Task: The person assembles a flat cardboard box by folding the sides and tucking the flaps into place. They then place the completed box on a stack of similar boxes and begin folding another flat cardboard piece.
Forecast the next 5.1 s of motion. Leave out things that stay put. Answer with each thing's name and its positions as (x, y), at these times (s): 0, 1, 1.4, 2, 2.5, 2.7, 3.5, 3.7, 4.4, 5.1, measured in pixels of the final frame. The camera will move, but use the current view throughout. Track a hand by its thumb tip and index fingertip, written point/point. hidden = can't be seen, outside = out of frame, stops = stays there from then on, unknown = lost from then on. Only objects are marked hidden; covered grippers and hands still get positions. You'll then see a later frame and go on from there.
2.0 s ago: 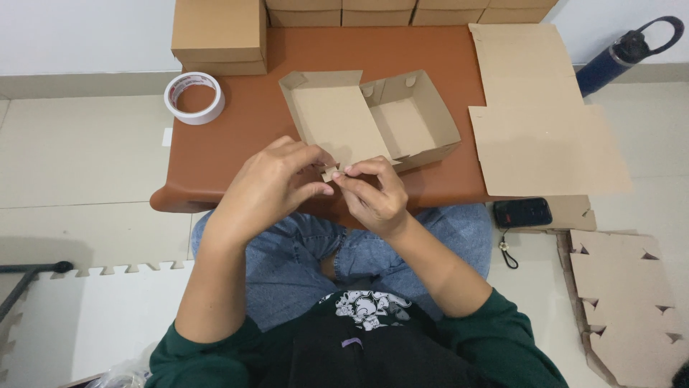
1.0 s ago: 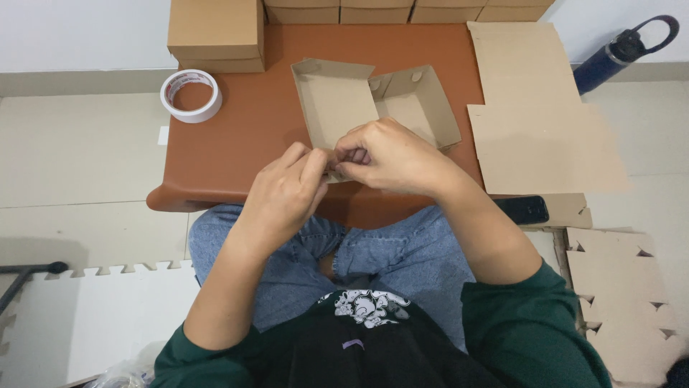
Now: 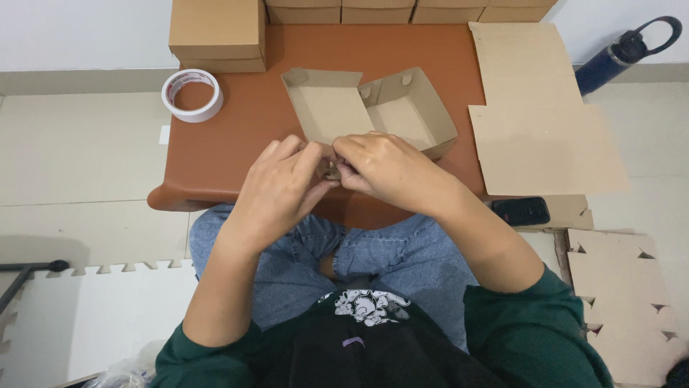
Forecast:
brown cardboard box with hinged lid: (369, 115) (363, 128) (379, 130) (389, 123) (386, 124) (385, 122) (381, 121) (381, 119) (381, 118) (376, 113)
left hand: (325, 186)/(326, 163) (329, 207)/(319, 160) (325, 188)/(325, 190) (413, 187)/(414, 176) (409, 191)/(409, 186) (410, 199)/(410, 195) (411, 199)/(405, 202) (413, 196)/(406, 199) (417, 191)/(416, 190) (414, 179)/(413, 159)
right hand: (340, 164)/(343, 167) (357, 189)/(357, 196) (442, 162)/(438, 171) (426, 186)/(426, 186) (435, 186)/(434, 186) (436, 176)/(435, 176) (419, 174)/(422, 188) (420, 177)/(419, 187) (420, 177)/(424, 182) (422, 161)/(409, 151)

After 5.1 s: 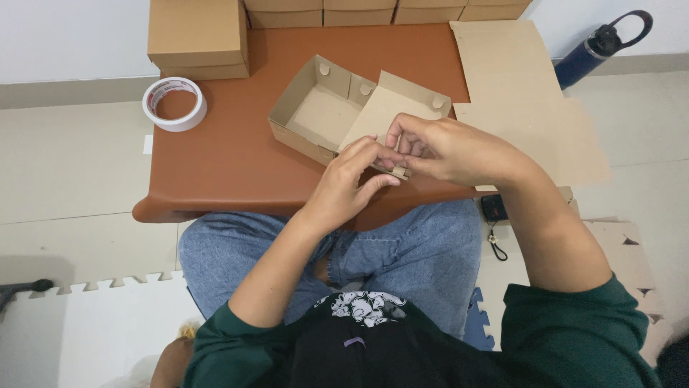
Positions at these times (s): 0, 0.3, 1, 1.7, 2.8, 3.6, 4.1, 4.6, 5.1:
brown cardboard box with hinged lid: (360, 116) (356, 112) (353, 108) (352, 98) (338, 135) (335, 135) (334, 135) (329, 134) (329, 132)
left hand: (401, 181)/(399, 161) (404, 177)/(402, 165) (379, 151)/(383, 131) (384, 183)/(377, 165) (282, 120)/(290, 99) (295, 166)/(294, 141) (294, 168)/(293, 145) (289, 167)/(291, 147) (293, 174)/(293, 157)
right hand: (408, 162)/(395, 154) (410, 159)/(398, 151) (422, 136)/(426, 136) (417, 60)/(423, 9) (390, 141)/(381, 122) (386, 161)/(373, 144) (385, 161)/(376, 148) (381, 163)/(376, 147) (379, 165)/(374, 152)

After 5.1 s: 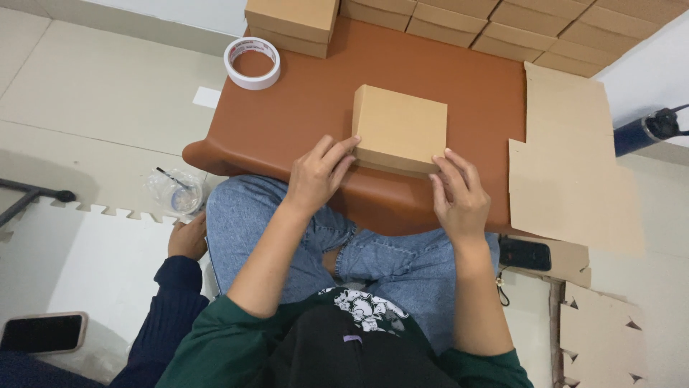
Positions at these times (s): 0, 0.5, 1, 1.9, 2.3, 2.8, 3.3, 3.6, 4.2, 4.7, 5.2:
brown cardboard box with hinged lid: (399, 128) (394, 120) outside outside outside stops
flat T-shaped cardboard box blank: (571, 157) (571, 157) (571, 157) (571, 157) (571, 157) (571, 157) (582, 164) (571, 165) (427, 133) (416, 128) (412, 125)
left hand: (351, 158)/(356, 142) (356, 141)/(350, 129) (269, 27)/(269, 9) outside (413, 169)/(416, 124) (438, 180)/(441, 148) (437, 180)/(439, 148) (436, 183)/(440, 142) (375, 216)/(386, 162) (353, 188)/(360, 187) (354, 153)/(353, 138)
right hand: (434, 174)/(435, 159) (425, 165)/(429, 151) (369, 55)/(360, 36) (331, 27)/outside (457, 156)/(494, 132) (509, 196)/(524, 176) (536, 215)/(544, 198) (512, 224)/(511, 207) (365, 193)/(390, 162) (455, 215)/(442, 193) (452, 175)/(461, 155)

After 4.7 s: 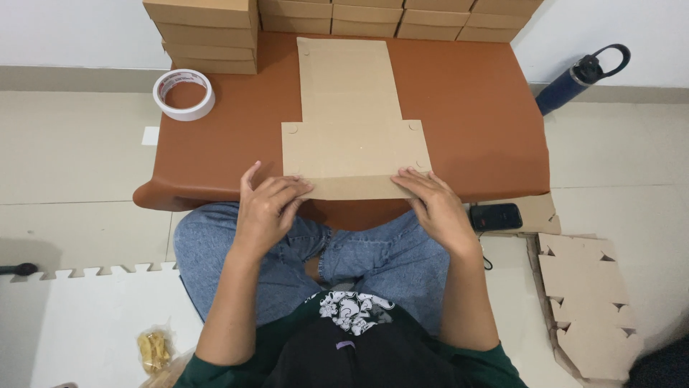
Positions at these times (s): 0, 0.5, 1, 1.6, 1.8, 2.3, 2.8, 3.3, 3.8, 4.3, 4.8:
flat T-shaped cardboard box blank: (352, 125) (350, 122) (349, 118) (351, 120) (351, 120) (351, 126) (348, 146) (347, 130) stops
left hand: (305, 195)/(311, 192) (301, 161)/(296, 147) (289, 163)/(299, 157) (284, 163)/(294, 145) (284, 165)/(301, 151) (313, 211)/(309, 154) (300, 197)/(302, 195) (298, 144)/(279, 131) (277, 146)/(283, 136) (273, 144)/(279, 133) (273, 143)/(286, 130)
right hand: (408, 198)/(391, 180) (399, 161)/(401, 141) (358, 177)/(374, 149) (306, 198)/(318, 158) (355, 177)/(371, 141) (375, 205)/(383, 157) (414, 197)/(406, 191) (401, 148)/(424, 113) (328, 159)/(337, 127) (322, 165)/(326, 131) (395, 158)/(403, 127)

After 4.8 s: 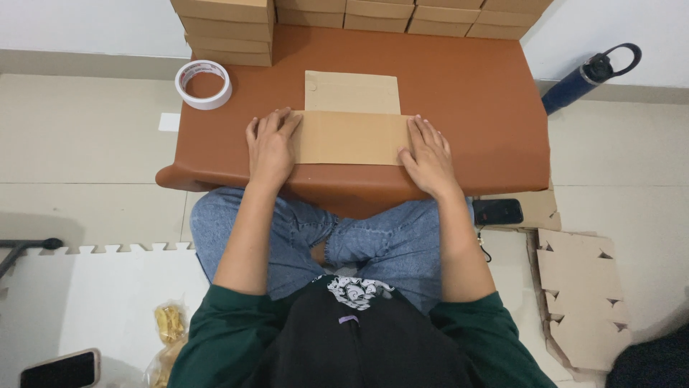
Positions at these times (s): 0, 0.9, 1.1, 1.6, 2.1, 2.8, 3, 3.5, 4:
flat T-shaped cardboard box blank: (352, 123) (371, 116) (374, 116) (372, 110) (373, 115) (368, 113) (372, 110) (353, 114) (356, 117)
left hand: (286, 134)/(299, 122) (384, 132)/(344, 90) (376, 118)/(354, 92) (369, 125)/(363, 98) (386, 149)/(362, 99) (378, 139)/(364, 100) (362, 117)/(372, 82) (301, 124)/(302, 101) (329, 142)/(327, 121)
right hand: (401, 151)/(410, 122) (371, 165)/(370, 159) (415, 148)/(437, 136) (385, 145)/(399, 127) (388, 101)/(406, 80) (399, 152)/(404, 136) (403, 151)/(406, 132) (424, 146)/(422, 128) (430, 132)/(432, 119)

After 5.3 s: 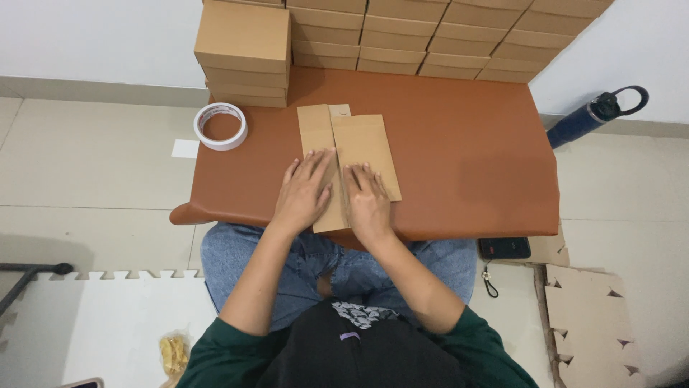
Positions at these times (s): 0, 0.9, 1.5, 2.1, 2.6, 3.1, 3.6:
flat T-shaped cardboard box blank: (348, 164) (346, 163) (349, 163) (344, 163) (376, 179) (380, 169) (374, 159)
left hand: (330, 187)/(333, 151) (341, 190)/(344, 168) (340, 188)/(337, 160) (340, 188)/(335, 156) (334, 183)/(325, 148) (352, 206)/(348, 173) (348, 199)/(339, 170)
right hand: (353, 190)/(345, 169) (349, 123)/(360, 99) (351, 224)/(355, 190) (333, 137)/(340, 112) (396, 172)/(391, 156) (416, 123)/(415, 107) (394, 107)/(393, 93)

